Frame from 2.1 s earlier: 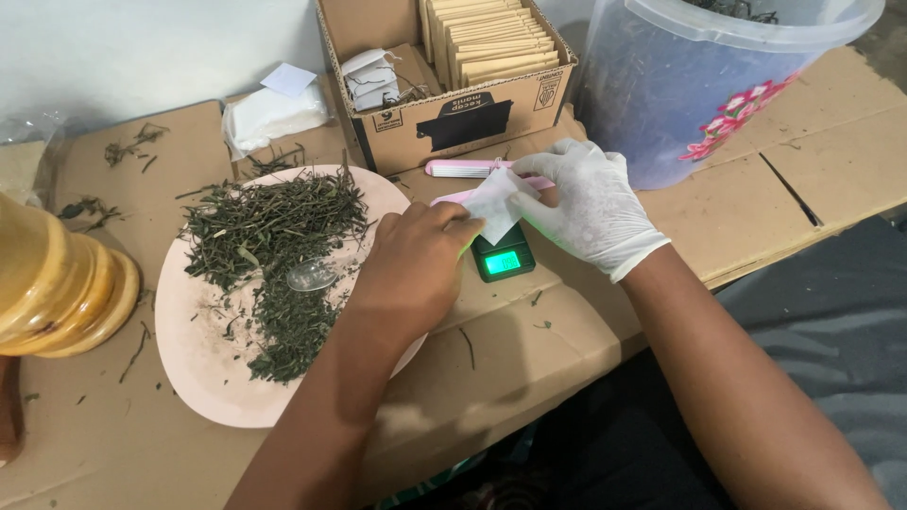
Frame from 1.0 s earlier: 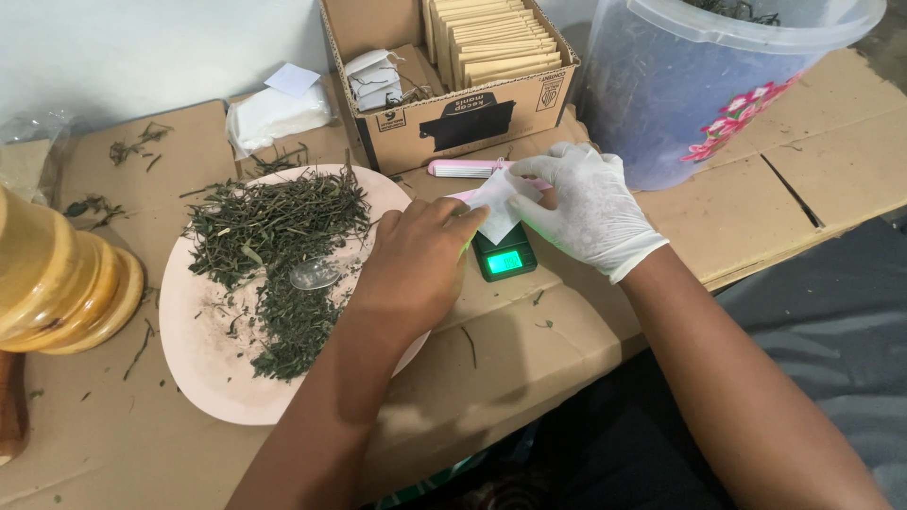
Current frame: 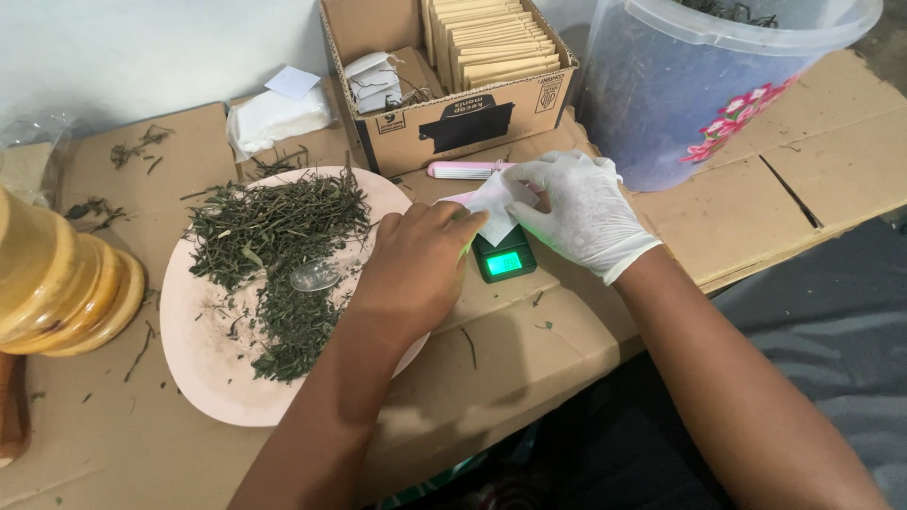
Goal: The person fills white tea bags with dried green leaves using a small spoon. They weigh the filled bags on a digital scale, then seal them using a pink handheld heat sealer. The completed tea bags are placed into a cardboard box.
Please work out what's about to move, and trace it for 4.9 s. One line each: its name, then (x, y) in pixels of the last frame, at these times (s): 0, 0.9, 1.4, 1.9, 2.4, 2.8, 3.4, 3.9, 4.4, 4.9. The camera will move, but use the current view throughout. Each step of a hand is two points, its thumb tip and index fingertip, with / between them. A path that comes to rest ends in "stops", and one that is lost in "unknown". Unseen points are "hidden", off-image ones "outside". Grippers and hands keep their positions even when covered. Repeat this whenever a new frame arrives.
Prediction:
white tea bag: (495, 207) (437, 174) (435, 172) (428, 173) (443, 176) (442, 184) (442, 183) (440, 184) hidden hidden
pink handheld heat sealer: (489, 174) (494, 184) (497, 166) (496, 150) (476, 165) (475, 165) (474, 167) (472, 166) (467, 167) (462, 181)
left hand: (455, 248)/(480, 217) (411, 177)/(406, 165) (403, 177)/(403, 165) (398, 176)/(401, 163) (420, 180)/(424, 166) (419, 182)/(423, 167) (423, 179)/(425, 165) (419, 182)/(423, 167) (451, 189)/(422, 139) (457, 194)/(436, 160)
right hand: (516, 214)/(504, 181) (517, 190)/(488, 160) (510, 184)/(493, 144) (504, 188)/(508, 111) (491, 190)/(483, 136) (489, 184)/(480, 141) (489, 184)/(480, 143) (487, 185)/(478, 145) (480, 182)/(472, 148) (462, 201)/(456, 158)

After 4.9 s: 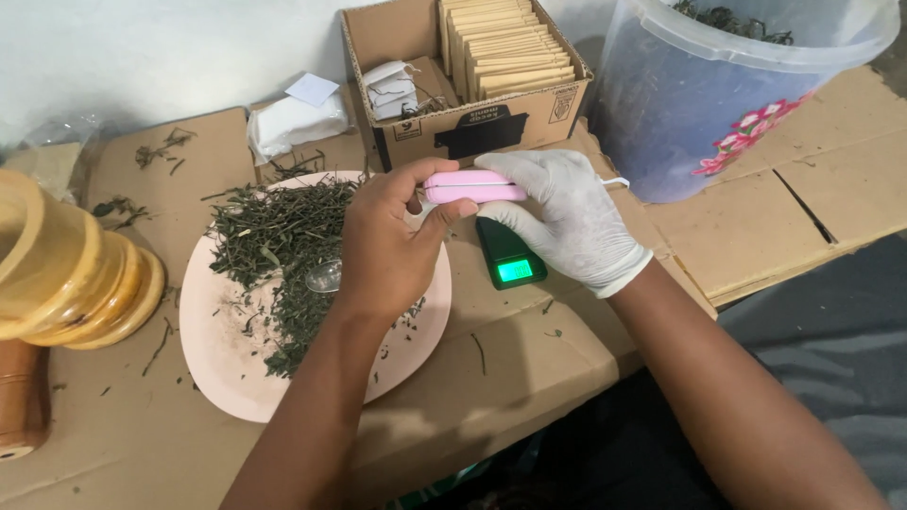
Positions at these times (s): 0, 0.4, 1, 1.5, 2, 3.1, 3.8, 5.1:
white tea bag: hidden hidden hidden hidden hidden (447, 171) (439, 160) (400, 47)
pink handheld heat sealer: (476, 187) (473, 190) (476, 190) (478, 190) (482, 183) (508, 156) (536, 182) (536, 182)
left hand: (470, 200)/(451, 166) (470, 202)/(448, 168) (474, 199)/(458, 159) (476, 201)/(459, 161) (474, 203)/(443, 143) (422, 175)/(388, 128) (412, 172)/(414, 165) (394, 80)/(387, 41)
right hand: (475, 207)/(470, 165) (480, 208)/(479, 175) (478, 208)/(482, 175) (483, 208)/(485, 176) (486, 196)/(487, 173) (501, 183)/(521, 141) (476, 196)/(458, 151) (429, 53)/(406, 13)

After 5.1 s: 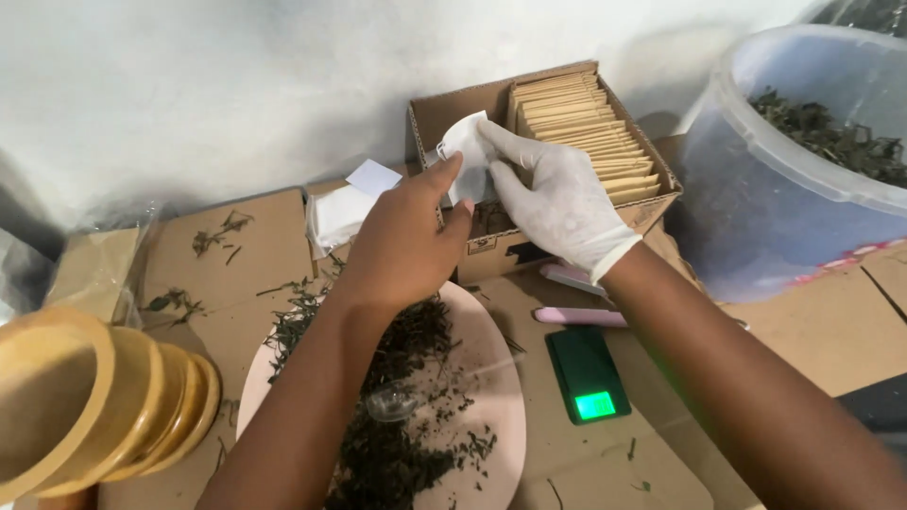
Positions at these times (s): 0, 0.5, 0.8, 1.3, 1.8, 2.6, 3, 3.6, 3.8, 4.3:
white tea bag: (466, 156) (452, 167) (447, 164) (449, 175) stops
plastic pack of empty tea bags: (344, 214) (344, 214) (344, 214) (344, 214) (344, 214) (341, 197) (334, 157) (314, 256) (332, 276) (366, 286)
left hand: (468, 211)/(458, 161) (443, 185)/(441, 159) (440, 188)/(445, 158) (409, 241)/(420, 193) (289, 321)/(299, 263) (281, 281)/(288, 239) (277, 285)/(278, 242) (281, 285)/(290, 282) (310, 300)/(311, 291) (366, 319)/(361, 307)
right hand: (500, 172)/(478, 131) (476, 171)/(453, 137) (464, 175)/(437, 151) (429, 216)/(405, 169) (336, 288)/(302, 252) (358, 202)/(358, 201) (356, 169)/(359, 166) (361, 263)/(363, 278) (381, 299)/(359, 298) (370, 333)/(374, 294)

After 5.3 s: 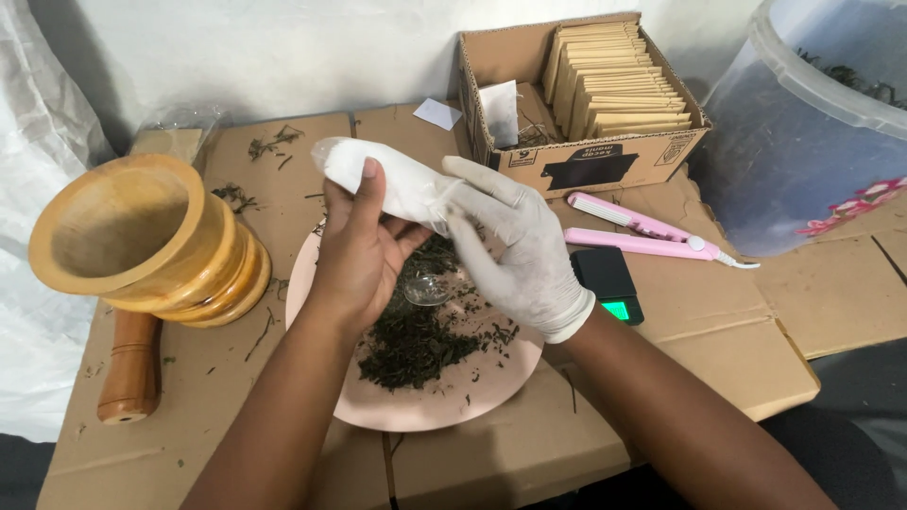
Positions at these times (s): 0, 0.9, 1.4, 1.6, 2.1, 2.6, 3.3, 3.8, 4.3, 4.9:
plastic pack of empty tea bags: (388, 181) (376, 178) (421, 210) (425, 213) (400, 187) (417, 123) (395, 113) stops
white tea bag: hidden (447, 194) (467, 159) (465, 172) (406, 165) (354, 158) (370, 167) (444, 197) (411, 208) (391, 216)
clear plastic spoon: (442, 289) (442, 289) (442, 289) (442, 289) (442, 289) (442, 289) (442, 289) (442, 289) (442, 289) (461, 243)
left hand: (368, 157)/(366, 154) (335, 155)/(340, 157) (388, 176)/(434, 178) (396, 176)/(447, 176) (352, 161)/(399, 170) (362, 185)/(357, 159) (349, 177)/(353, 155) (437, 236)/(447, 183) (395, 224)/(400, 213) (384, 224)/(384, 210)
right hand: (454, 213)/(436, 194) (479, 197)/(471, 188) (471, 186)/(474, 178) (452, 197)/(445, 189) (430, 249)/(429, 174) (442, 167)/(451, 123) (399, 167)/(392, 149) (448, 210)/(452, 224) (489, 285)/(489, 265) (496, 244)/(485, 242)

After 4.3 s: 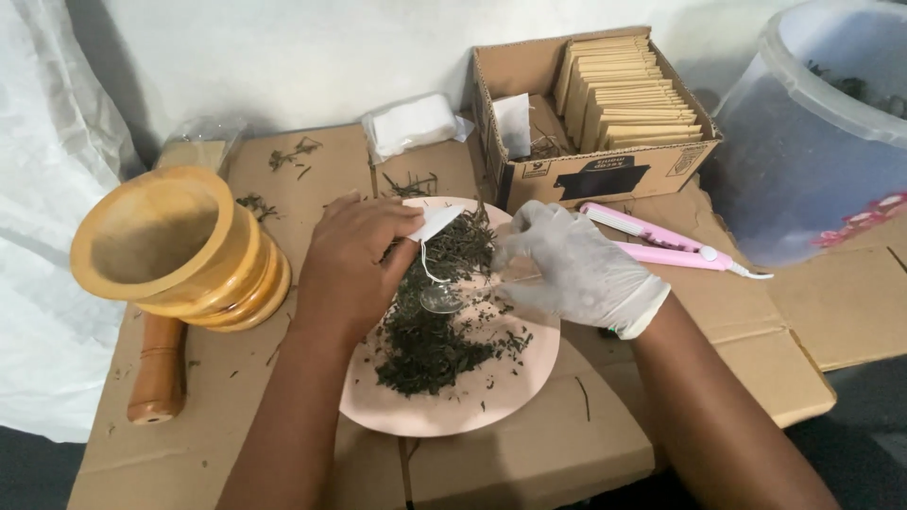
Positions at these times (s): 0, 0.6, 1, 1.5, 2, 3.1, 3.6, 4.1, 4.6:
white tea bag: (429, 218) (409, 226) (406, 222) (413, 225) (428, 218) (414, 231) (422, 236) (405, 228) (383, 218)
clear plastic spoon: (468, 295) (477, 253) (472, 246) (470, 231) (483, 225) (477, 225) (479, 223) (487, 204) (461, 238)
left hand: (414, 233)/(419, 223) (403, 233)/(403, 220) (401, 230)/(401, 220) (402, 233)/(406, 223) (440, 255)/(440, 202) (421, 255)/(422, 202) (431, 259)/(430, 201) (421, 245)/(409, 188) (410, 231)/(385, 182)
right hand: (504, 294)/(504, 274) (512, 254)/(501, 252) (505, 256)/(482, 242) (504, 237)/(480, 225) (508, 230)/(492, 215) (522, 223)/(509, 214) (517, 214)/(508, 212) (531, 205)/(520, 188) (502, 220)/(516, 202)

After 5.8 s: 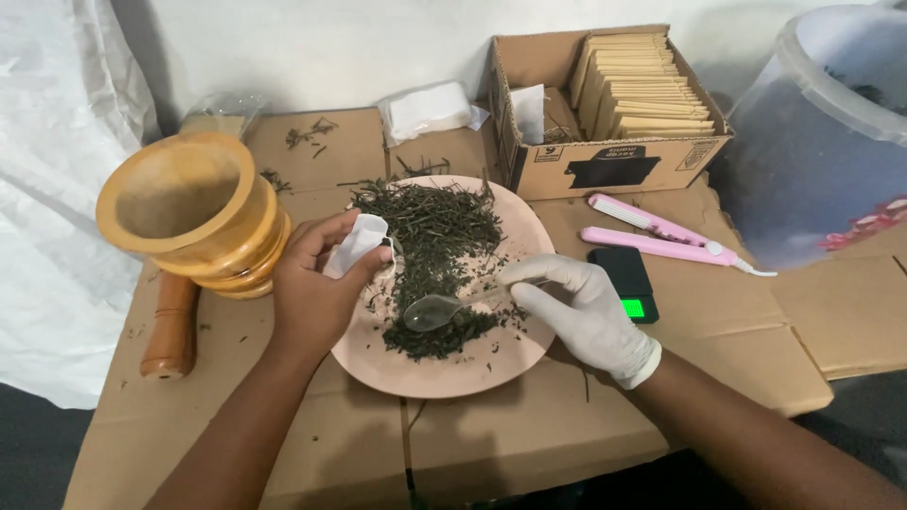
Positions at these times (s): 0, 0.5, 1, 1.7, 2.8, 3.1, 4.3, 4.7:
white tea bag: (356, 245) (368, 251) (375, 284) (407, 290) (402, 276) stops
clear plastic spoon: (465, 302) (467, 296) (506, 277) (501, 258) (486, 265) (511, 260) (504, 253) (502, 255)
left hand: (391, 255)/(357, 216) (402, 269)/(377, 218) (396, 311)/(392, 258) (422, 307)/(414, 253) (415, 299)/(407, 239) (414, 311)/(406, 250) (421, 307)/(407, 242) (422, 306)/(409, 242)
right hand: (511, 290)/(498, 281) (516, 295)/(500, 282) (557, 255)/(547, 251) (551, 254)/(538, 240) (529, 269)/(515, 252) (559, 246)/(551, 241) (550, 242)/(543, 232) (550, 239)/(540, 227)

